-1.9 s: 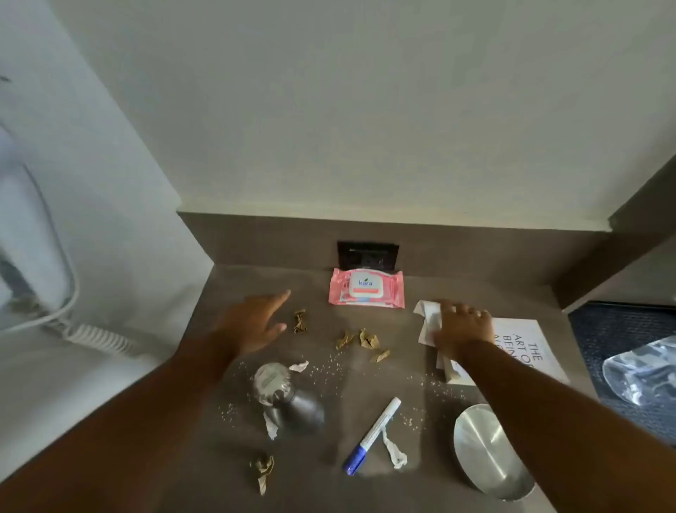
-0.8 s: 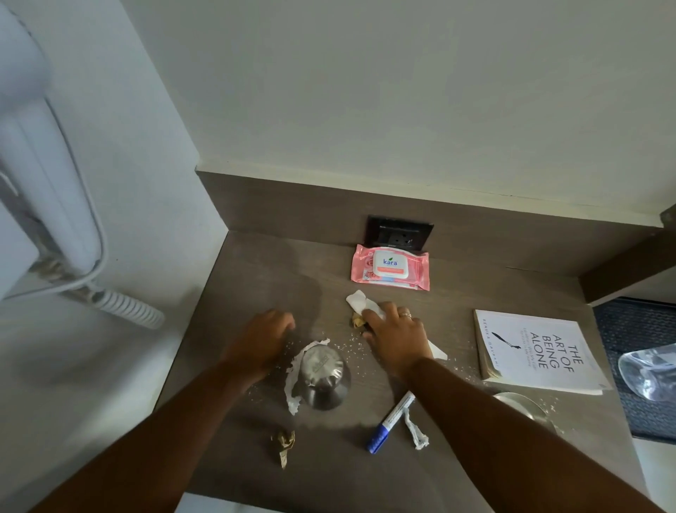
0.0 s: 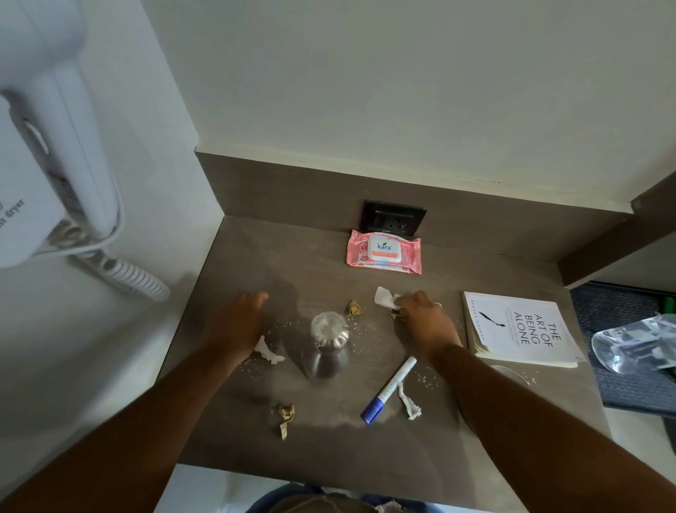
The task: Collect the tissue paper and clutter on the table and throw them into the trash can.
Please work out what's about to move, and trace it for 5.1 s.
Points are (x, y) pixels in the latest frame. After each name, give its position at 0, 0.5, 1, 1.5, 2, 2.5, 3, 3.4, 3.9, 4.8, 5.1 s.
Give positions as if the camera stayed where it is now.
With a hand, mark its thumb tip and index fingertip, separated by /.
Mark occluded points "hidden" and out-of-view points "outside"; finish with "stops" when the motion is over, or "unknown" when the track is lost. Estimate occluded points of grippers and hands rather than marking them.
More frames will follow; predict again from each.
large white tissue: (388, 299) (353, 287) (386, 353) (432, 443) (424, 440) outside outside (515, 476) (550, 496) (520, 485) (520, 485)
torn white tissue strip: (267, 351) (258, 364) (243, 354) (292, 413) (311, 418) outside (562, 500) hidden hidden hidden hidden
left hand: (252, 310)/(261, 298) (273, 362)/(253, 346) (241, 361)/(236, 368) (307, 423)/(291, 407) (315, 438)/(304, 432) outside (572, 512)/outside (499, 453)/(500, 460) (530, 485)/(526, 466) (506, 484)/(501, 461) outside/(547, 489)
right hand: (398, 319)/(396, 304) (367, 312)/(361, 285) (355, 320)/(352, 307) (419, 386)/(415, 377) (419, 420)/(411, 420) outside outside (523, 476)/(519, 466) outside/(555, 476) (528, 506)/(525, 477) outside

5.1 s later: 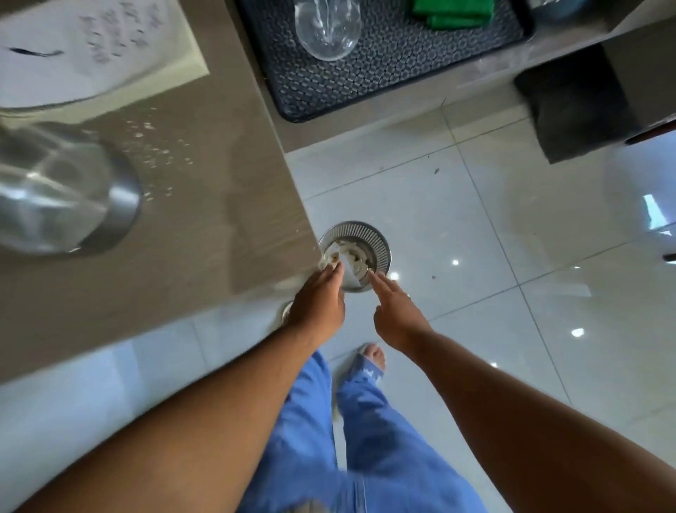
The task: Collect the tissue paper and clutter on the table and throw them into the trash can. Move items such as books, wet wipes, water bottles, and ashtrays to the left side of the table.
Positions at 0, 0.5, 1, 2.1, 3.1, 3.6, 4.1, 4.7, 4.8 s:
white paperback book: (90, 48) (90, 48) (90, 48) outside outside outside outside outside outside
left hand: (338, 292)/(338, 259) (89, 420)/(104, 372) outside outside outside outside outside outside outside
right hand: (385, 312)/(371, 271) (212, 387)/(178, 329) outside outside outside outside outside outside outside

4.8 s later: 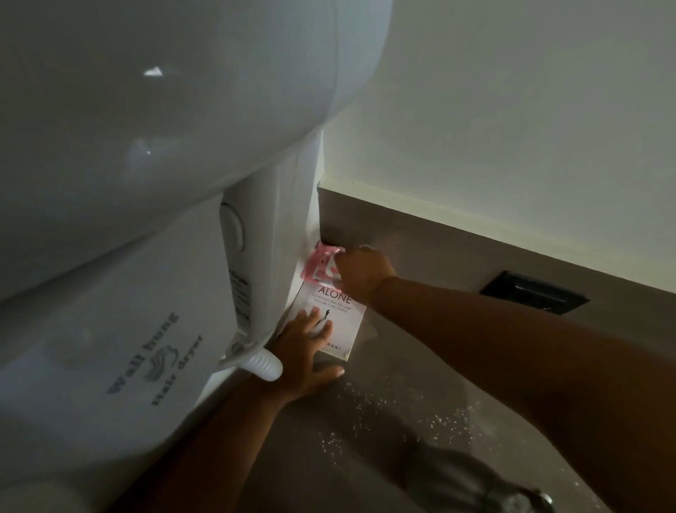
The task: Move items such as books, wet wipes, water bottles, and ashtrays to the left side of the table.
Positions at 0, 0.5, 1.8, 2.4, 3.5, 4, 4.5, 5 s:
pink wet wipes pack: (334, 269) (346, 275) (354, 271) stops
steel water bottle: (470, 483) (470, 483) (454, 311) (434, 257) stops
round steel ashtray: outside outside (582, 467) (438, 380) (329, 302) stops
white marker with blue cap: outside outside outside outside outside outside (478, 488) (339, 291)
left hand: (343, 366)/(329, 317) (346, 361)/(330, 317) (490, 350)/(458, 289) (463, 280)/(434, 233) (304, 445)/(278, 391) (302, 445)/(278, 393) (304, 444)/(279, 392) (304, 441)/(281, 388)
right hand: (337, 275)/(344, 262) (364, 302)/(360, 268) outside (461, 448)/(451, 435) (387, 383)/(382, 356) (517, 507)/(546, 509) (463, 468)/(487, 441) (340, 273)/(359, 262)

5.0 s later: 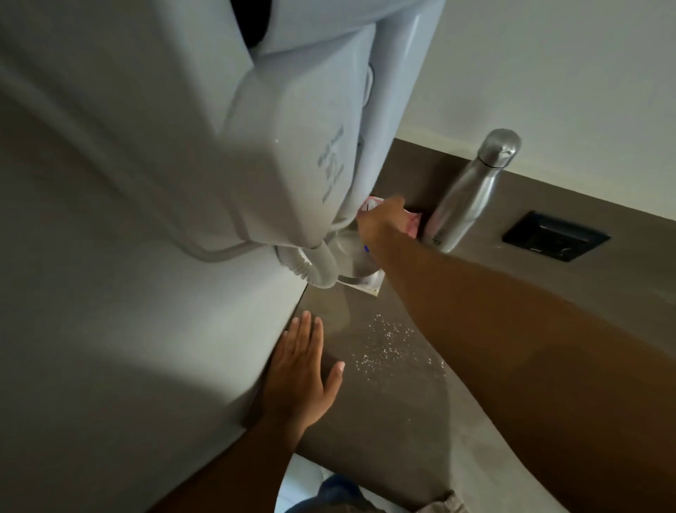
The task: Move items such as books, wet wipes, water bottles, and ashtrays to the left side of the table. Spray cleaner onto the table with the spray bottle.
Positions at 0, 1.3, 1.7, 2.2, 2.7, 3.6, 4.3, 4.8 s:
white marker with blue cap: (369, 233) hidden hidden hidden hidden (364, 220) stops
left hand: (338, 363)/(315, 318) outside outside outside (644, 470)/(644, 403) (373, 429)/(341, 359) (384, 426)/(348, 361) (662, 416)/(628, 349)
right hand: (372, 214)/(388, 206) outside outside outside outside outside outside outside

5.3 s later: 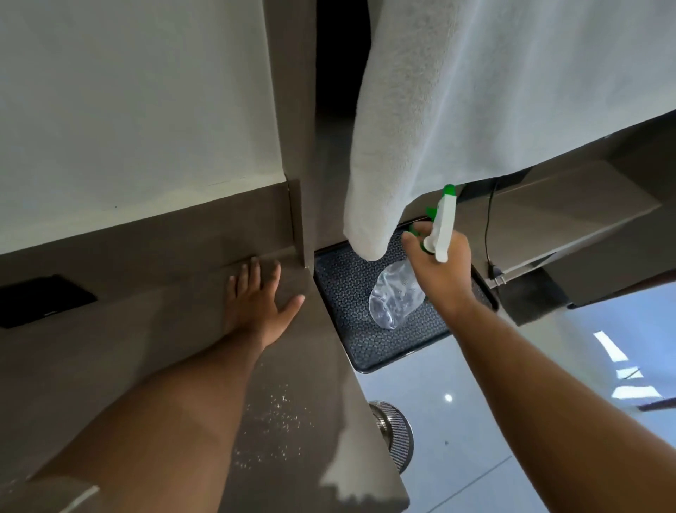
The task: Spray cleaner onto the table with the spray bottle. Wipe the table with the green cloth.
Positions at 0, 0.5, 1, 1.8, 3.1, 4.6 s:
green cloth: (446, 263) (446, 263) (448, 266) (324, 383) (174, 391) outside
left hand: (299, 295)/(274, 262) (298, 294)/(273, 263) (298, 294)/(273, 263) (298, 295)/(275, 264) outside outside
right hand: (409, 233)/(417, 228) (460, 310)/(467, 303) (459, 277)/(467, 285) (363, 407)/(374, 409) (135, 403)/(150, 359) outside

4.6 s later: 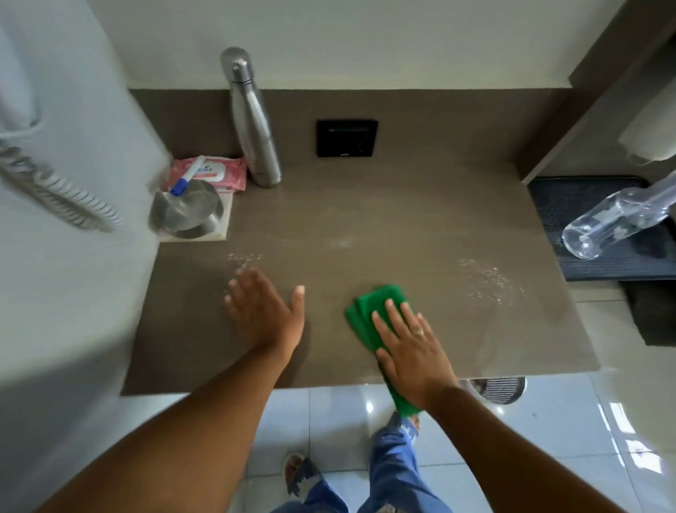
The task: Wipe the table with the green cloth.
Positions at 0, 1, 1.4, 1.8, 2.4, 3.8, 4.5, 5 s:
green cloth: (387, 338) (499, 231) (494, 328) (493, 199) (470, 203) (389, 214) (357, 284) (297, 337)
left hand: (310, 287)/(267, 268) (377, 256)/(349, 232) (379, 255)/(350, 231) (376, 255)/(348, 231) (377, 254)/(349, 230) (199, 314)/(168, 297) (198, 322)/(174, 295) (199, 321)/(174, 295)
right hand: (392, 352)/(390, 316) (474, 232)/(482, 209) (495, 337)/(482, 301) (470, 192)/(482, 172) (451, 204)/(459, 180) (365, 208)/(380, 185) (347, 292)/(347, 260) (302, 356)/(282, 322)

